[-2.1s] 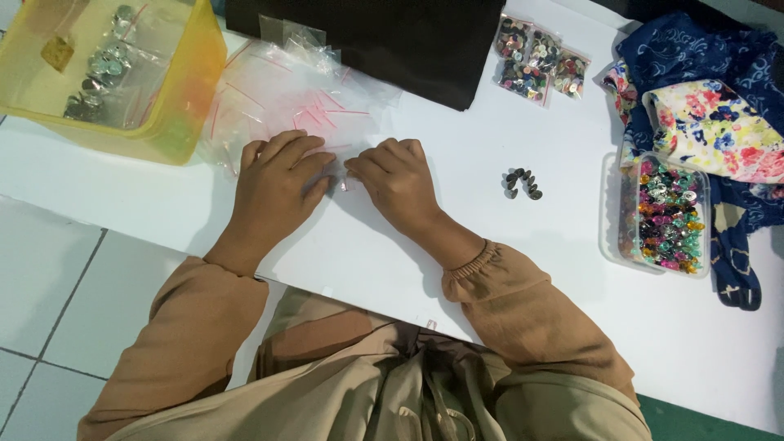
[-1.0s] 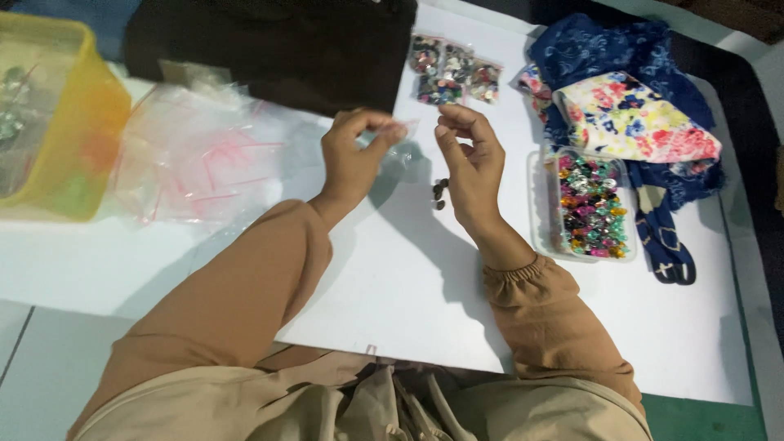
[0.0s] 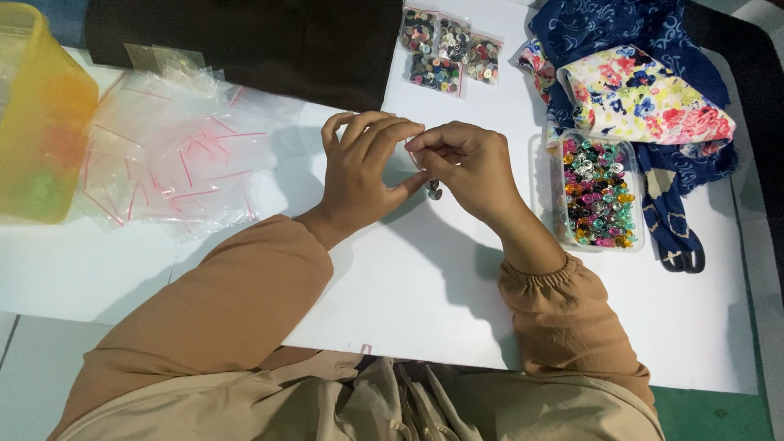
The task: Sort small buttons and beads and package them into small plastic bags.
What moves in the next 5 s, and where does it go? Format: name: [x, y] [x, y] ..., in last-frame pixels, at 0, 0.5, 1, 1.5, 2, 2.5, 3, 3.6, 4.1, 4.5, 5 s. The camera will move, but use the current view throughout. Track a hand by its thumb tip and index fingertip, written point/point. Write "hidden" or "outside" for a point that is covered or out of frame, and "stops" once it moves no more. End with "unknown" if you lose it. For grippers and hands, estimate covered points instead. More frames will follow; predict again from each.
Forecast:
dark oval button: [434, 185] [434, 185] [434, 185] [434, 185] [434, 185] [434, 185] [434, 185] [434, 185] [432, 183] [430, 182] [416, 140]
dark oval button: [442, 172] [442, 172] [442, 172] [442, 172] [442, 173] [440, 170] [422, 152] hidden hidden hidden hidden
right hand: [419, 158]/[410, 147] [414, 155]/[415, 145] [424, 156]/[416, 146] [442, 146]/[436, 135] [454, 171]/[443, 161] [448, 165]/[442, 161] [430, 151]/[423, 145] [452, 153]/[441, 139] [433, 185]/[427, 175] [434, 179]/[427, 173] [423, 143]/[425, 132]

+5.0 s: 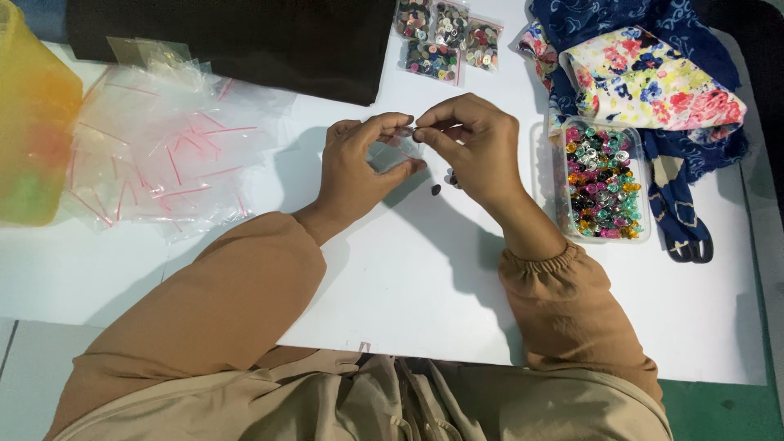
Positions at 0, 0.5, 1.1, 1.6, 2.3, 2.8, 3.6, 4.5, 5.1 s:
dark oval button: [452, 176] [452, 176] [453, 178] [446, 162] [433, 133] [414, 141] hidden hidden hidden
right hand: [418, 132]/[420, 120] [429, 134]/[427, 125] [456, 182]/[449, 171] [452, 177]/[445, 171] [437, 139]/[439, 126] [419, 154]/[422, 142] [470, 185]/[462, 168] [447, 187]/[437, 174] [427, 147]/[426, 130]

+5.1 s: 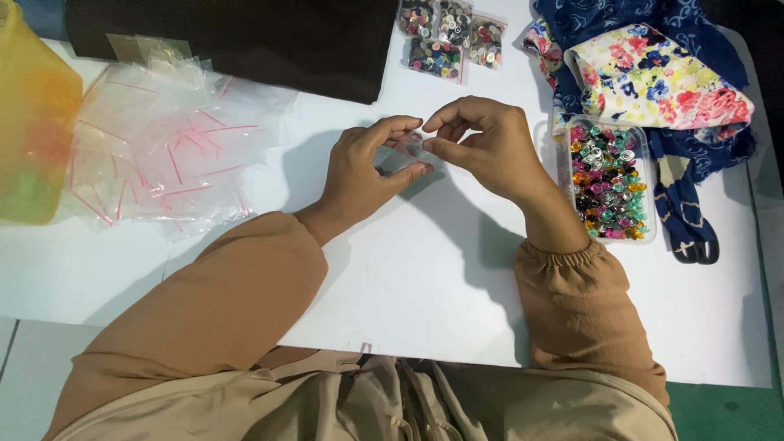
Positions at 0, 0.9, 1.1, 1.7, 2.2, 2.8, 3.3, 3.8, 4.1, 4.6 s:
small clear zip bag: [409, 147] [409, 143] [410, 142] [390, 152] [227, 196] outside outside outside hidden hidden
left hand: [426, 168]/[416, 124] [423, 156]/[416, 123] [413, 147]/[414, 136] [369, 138]/[377, 130] [230, 221]/[189, 183] outside outside outside outside [397, 171]/[397, 167]
right hand: [429, 145]/[428, 128] [428, 148]/[420, 142] [423, 146]/[418, 135] [372, 168]/[378, 131] [234, 203]/[234, 187] outside [29, 96]/[3, 123] outside [100, 65]/[29, 80] [499, 165]/[478, 161]

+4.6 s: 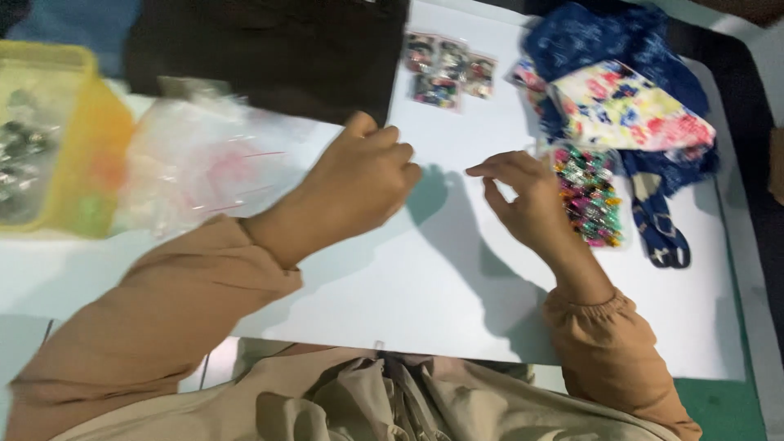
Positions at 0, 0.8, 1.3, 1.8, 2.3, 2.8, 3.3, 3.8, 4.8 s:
teal translucent button: hidden hidden hidden hidden hidden [468, 187] [444, 191] stops
teal translucent button: hidden hidden hidden hidden [608, 171] [477, 207] [454, 194] stops
left hand: [400, 184]/[399, 181] [569, 175]/[570, 175] [570, 176]/[576, 167] [569, 175]/[579, 172] [584, 168]/[586, 172] [464, 193]/[472, 179] [437, 199]/[446, 182] [453, 204]/[460, 177] [594, 204]/[607, 200]
right hand: [485, 179]/[468, 175] [607, 188]/[606, 173] [581, 183]/[589, 170] [587, 183]/[592, 174] [607, 175]/[615, 167] [473, 211]/[478, 203] [449, 198]/[455, 188] [471, 195]/[473, 183] [604, 219]/[609, 210]

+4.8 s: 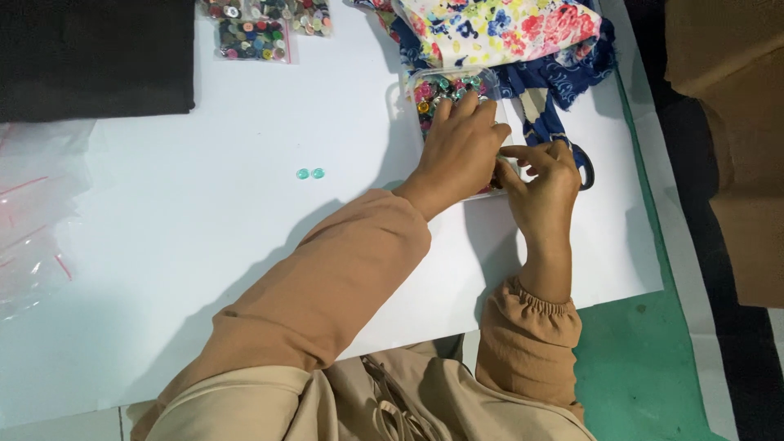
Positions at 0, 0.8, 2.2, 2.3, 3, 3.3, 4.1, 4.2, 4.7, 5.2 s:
teal translucent button: hidden [495, 142] [297, 182] stops
left hand: [489, 147]/[501, 139] [495, 141]/[486, 136] [295, 193]/[295, 176] [295, 191]/[295, 174] [300, 186]/[296, 170] [356, 191]/[361, 182] [437, 181]/[433, 181] [435, 176]/[433, 181] [447, 172]/[437, 174] [345, 172]/[338, 172]
right hand: [503, 162]/[506, 151] [503, 152]/[505, 145] [323, 183]/[323, 173] [323, 182]/[324, 172] [330, 174]/[326, 169] [458, 139]/[465, 130] [471, 169]/[480, 161] [469, 169]/[476, 162] [469, 168]/[479, 160] [413, 179]/[412, 179]

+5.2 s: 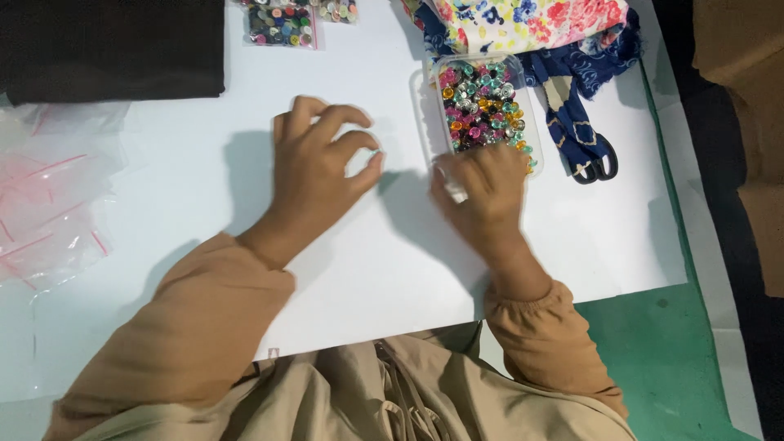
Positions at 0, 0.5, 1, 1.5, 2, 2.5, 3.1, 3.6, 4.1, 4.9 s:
teal translucent button: hidden hidden hidden hidden hidden hidden [498, 123] [479, 122] [331, 191] [317, 186]
teal translucent button: hidden hidden hidden hidden hidden hidden [516, 133] [530, 127] [368, 190] [331, 183]
left hand: [374, 155]/[367, 154] [318, 177]/[315, 177] [323, 184]/[320, 179] [320, 175]/[320, 172] [424, 191]/[428, 190] [499, 128]/[505, 120] [499, 128]/[498, 114] [481, 123]/[477, 116] [328, 198]/[326, 187] [311, 197]/[308, 176]
right hand: [440, 163]/[439, 163] [351, 179]/[354, 171] [344, 176]/[349, 170] [365, 172]/[368, 170] [496, 133]/[501, 135] [532, 135]/[529, 127] [519, 136]/[523, 125] [531, 128]/[536, 125] [367, 190]/[371, 183] [335, 174]/[342, 170]

